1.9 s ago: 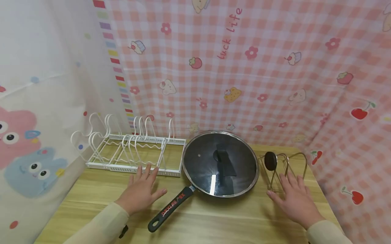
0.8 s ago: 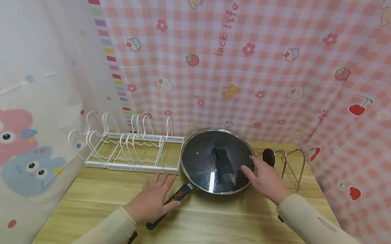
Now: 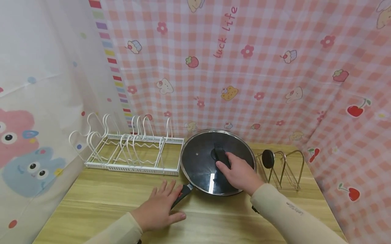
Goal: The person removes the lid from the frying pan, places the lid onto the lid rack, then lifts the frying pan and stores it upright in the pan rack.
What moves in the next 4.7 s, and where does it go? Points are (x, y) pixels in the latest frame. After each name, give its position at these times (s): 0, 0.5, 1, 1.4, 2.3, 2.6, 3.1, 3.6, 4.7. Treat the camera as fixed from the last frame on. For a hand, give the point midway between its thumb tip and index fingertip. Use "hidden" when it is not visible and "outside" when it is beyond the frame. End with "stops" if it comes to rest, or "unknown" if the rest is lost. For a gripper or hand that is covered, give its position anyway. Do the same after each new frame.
glass lid with black handle: (218, 161) (218, 162) (218, 162) (218, 162) (220, 157) (223, 154) (231, 150) (242, 147) (268, 145)
right hand: (219, 156) (214, 158) (214, 156) (214, 156) (217, 151) (220, 148) (226, 145) (236, 143) (258, 142)

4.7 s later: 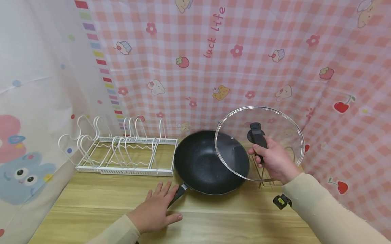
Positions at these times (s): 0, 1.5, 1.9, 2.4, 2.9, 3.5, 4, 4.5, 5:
glass lid with black handle: (260, 143) (284, 145) (289, 145) (294, 145) (300, 146) (306, 145) (311, 145) (315, 145) (318, 144)
right hand: (249, 140) (271, 141) (274, 141) (278, 141) (283, 143) (286, 143) (291, 143) (294, 143) (296, 142)

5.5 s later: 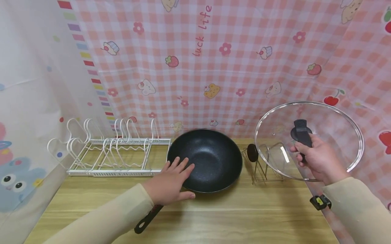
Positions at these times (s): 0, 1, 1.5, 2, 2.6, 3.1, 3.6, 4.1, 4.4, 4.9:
glass lid with black handle: (309, 140) (311, 141) (311, 143) (309, 146) (306, 147) (303, 146) (303, 146) (297, 148) (296, 148) (292, 149)
right hand: (288, 139) (291, 140) (291, 142) (289, 145) (287, 146) (283, 147) (283, 148) (279, 149) (277, 149) (273, 151)

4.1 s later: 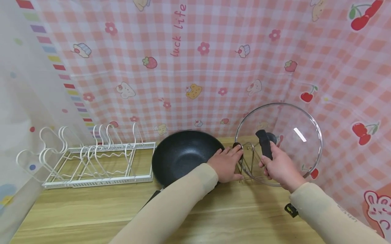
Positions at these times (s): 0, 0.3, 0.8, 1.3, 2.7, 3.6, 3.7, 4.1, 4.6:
glass lid with black handle: (278, 144) (277, 144) (274, 146) (274, 145) (266, 143) stops
right hand: (261, 146) (259, 146) (256, 148) (254, 148) (249, 145) (246, 145) stops

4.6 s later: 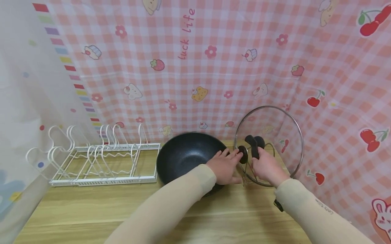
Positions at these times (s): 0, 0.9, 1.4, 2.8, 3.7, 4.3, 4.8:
left hand: (240, 165) (207, 165) (190, 164) (173, 171) (167, 179) stops
right hand: (250, 151) (252, 150) (249, 149) (230, 156) (217, 170) (212, 182) (211, 183)

